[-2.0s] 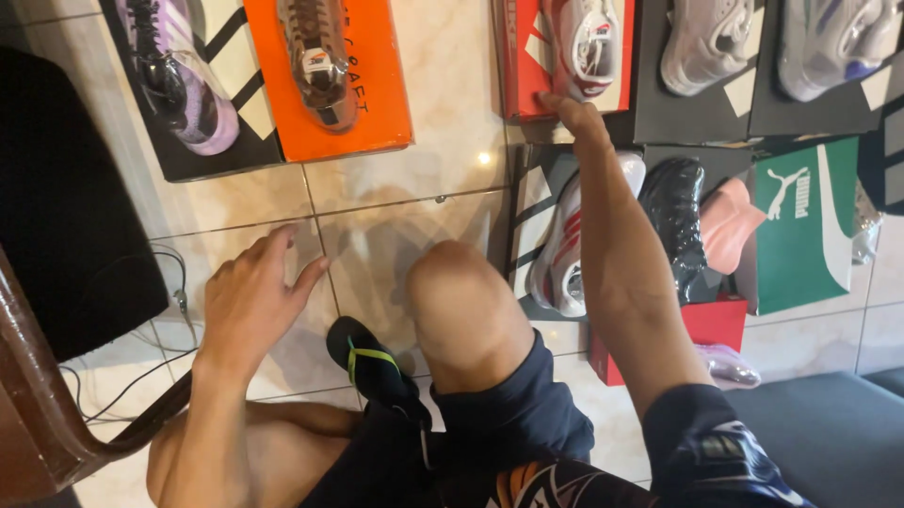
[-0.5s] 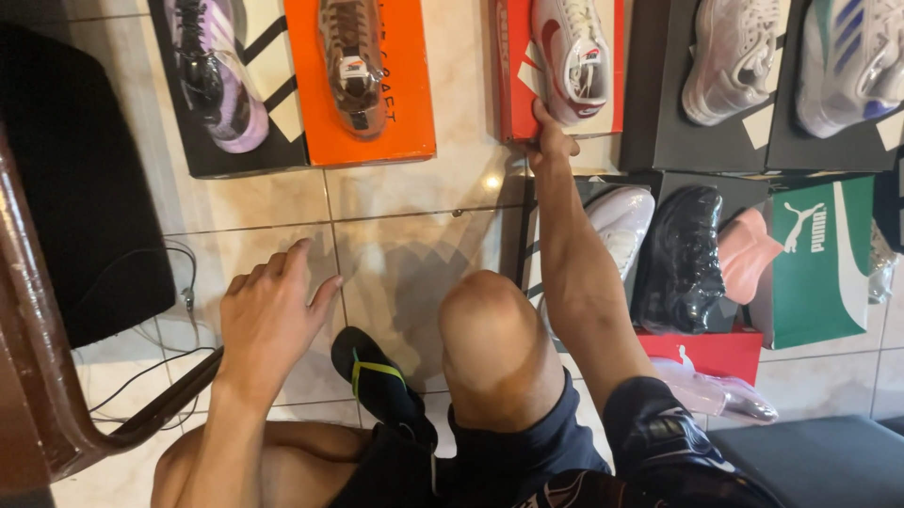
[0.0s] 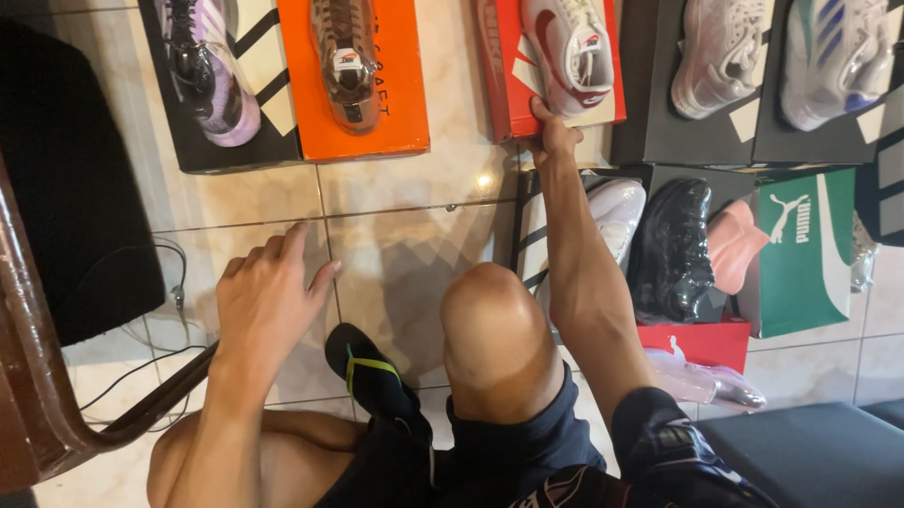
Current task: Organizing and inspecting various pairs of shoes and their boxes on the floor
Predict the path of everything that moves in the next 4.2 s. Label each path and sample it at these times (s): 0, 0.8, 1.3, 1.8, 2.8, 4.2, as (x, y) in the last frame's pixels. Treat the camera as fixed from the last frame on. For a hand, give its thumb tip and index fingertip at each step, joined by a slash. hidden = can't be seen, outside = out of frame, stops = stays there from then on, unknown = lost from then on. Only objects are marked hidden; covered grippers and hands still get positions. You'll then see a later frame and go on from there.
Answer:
red Nike box with white red-swoosh sneaker on top: (554, 63) (524, 61) (518, 64) (516, 59) (526, 58) (470, 67)
left hand: (334, 266)/(299, 226) (361, 227)/(333, 192) (344, 247)/(316, 210) (347, 244)/(317, 208) (342, 244)/(313, 209) (315, 122)/(315, 95)
right hand: (540, 96)/(575, 120) (528, 109)/(567, 117) (527, 104)/(523, 123) (527, 99)/(547, 111) (553, 103)/(566, 105) (606, 124)/(611, 93)

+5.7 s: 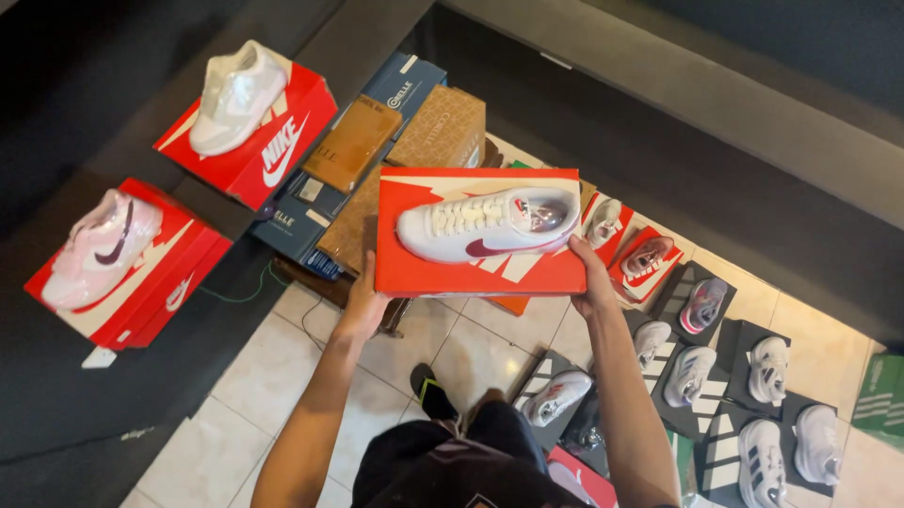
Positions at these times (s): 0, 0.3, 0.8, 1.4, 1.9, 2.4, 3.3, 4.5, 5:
red Nike box with white red-swoosh sneaker on top: (479, 231) (439, 170) (460, 118) (441, 53) outside outside outside outside outside
left hand: (369, 249)/(383, 242) (310, 184)/(323, 169) (381, 168)/(360, 156) (378, 122)/(345, 114) (323, 78)/(302, 83) (305, 40)/(290, 53) (355, 12)/(311, 20) outside/(309, 13) outside/(303, 1)
right hand: (578, 238)/(565, 241) (548, 174)/(534, 185) (557, 96)/(546, 112) (528, 33)/(524, 21) outside outside outside outside outside

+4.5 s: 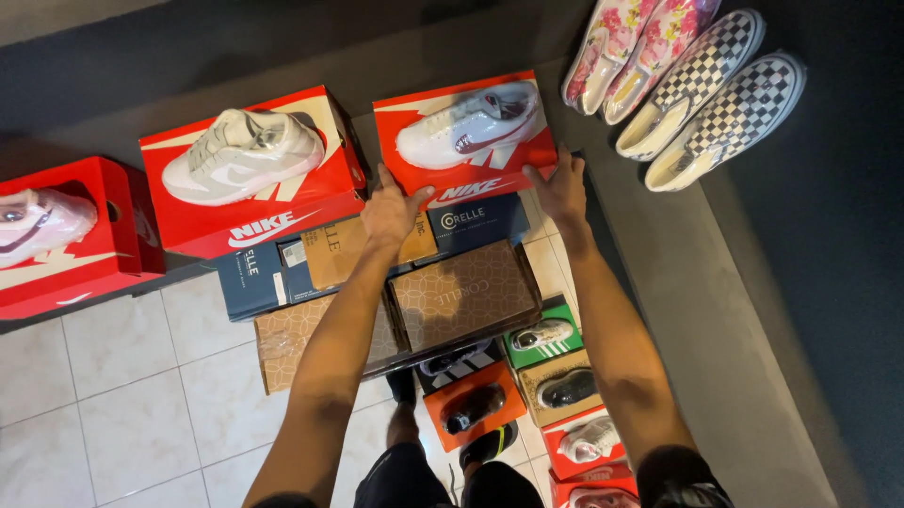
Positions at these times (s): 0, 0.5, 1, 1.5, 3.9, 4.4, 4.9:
red Nike box with white red-swoosh sneaker on top: (465, 140) (464, 145) (458, 137) (447, 112) (462, 137) stops
left hand: (437, 189)/(382, 165) (429, 194)/(379, 160) (417, 200)/(409, 183) (401, 183)/(400, 155) unknown
right hand: (525, 167)/(561, 145) (525, 177)/(555, 149) (526, 177)/(532, 153) (508, 170)/(521, 125) (475, 175)/(503, 159) (515, 386)/(521, 375) outside

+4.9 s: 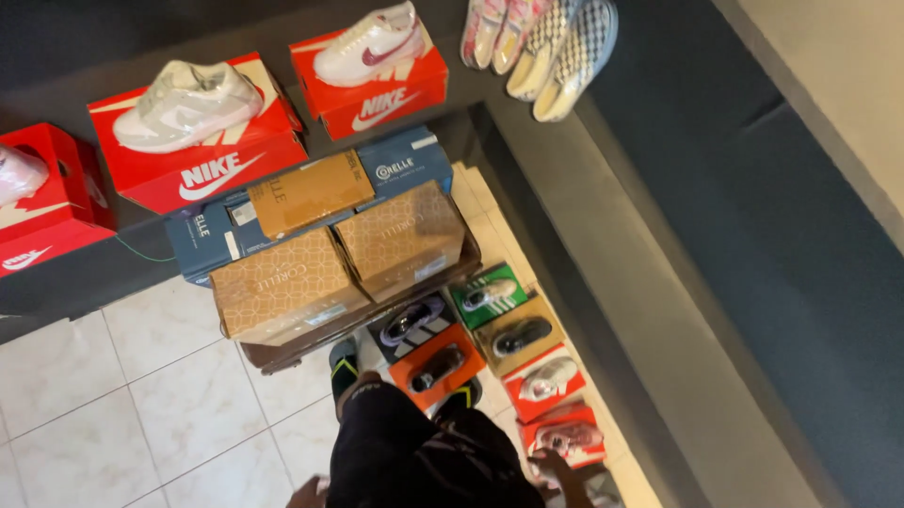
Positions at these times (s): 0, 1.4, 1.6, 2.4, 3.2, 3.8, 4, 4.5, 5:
red Nike box with off-white pink-lined sneaker on top: (545, 382) (545, 382) (545, 382) (545, 382) (545, 382) (545, 382) (545, 382) (545, 382) (590, 335)
right hand: (522, 462)/(525, 460) (407, 463)/(415, 462) (385, 474)/(398, 471) (410, 458)/(414, 458) (495, 434)/(495, 435) (545, 380)/(547, 380) (555, 364)/(555, 365) (568, 341)/(554, 357) (555, 346)/(545, 349)

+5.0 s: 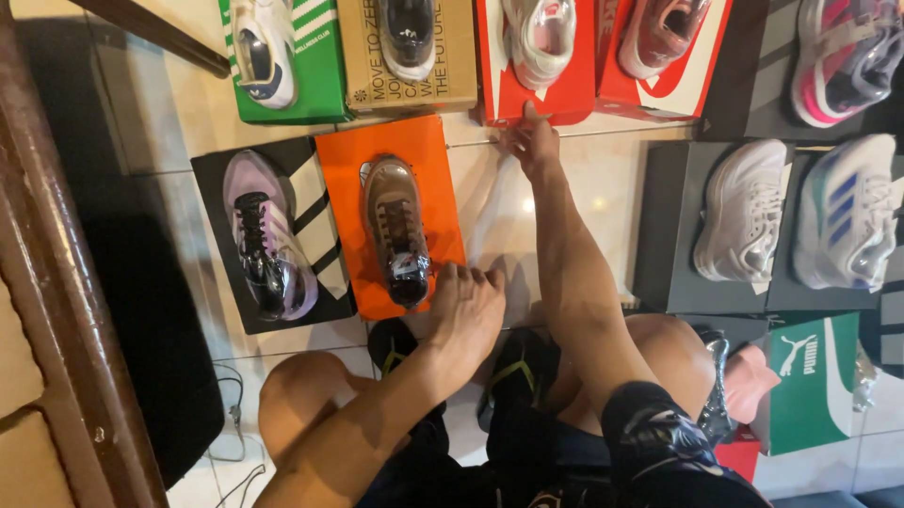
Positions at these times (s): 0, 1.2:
red Nike box with off-white pink-lined sneaker on top: (537, 54) (529, 100)
left hand: (482, 291)/(481, 284) (455, 264)/(458, 257)
right hand: (529, 99)/(527, 117) (543, 147)/(550, 163)

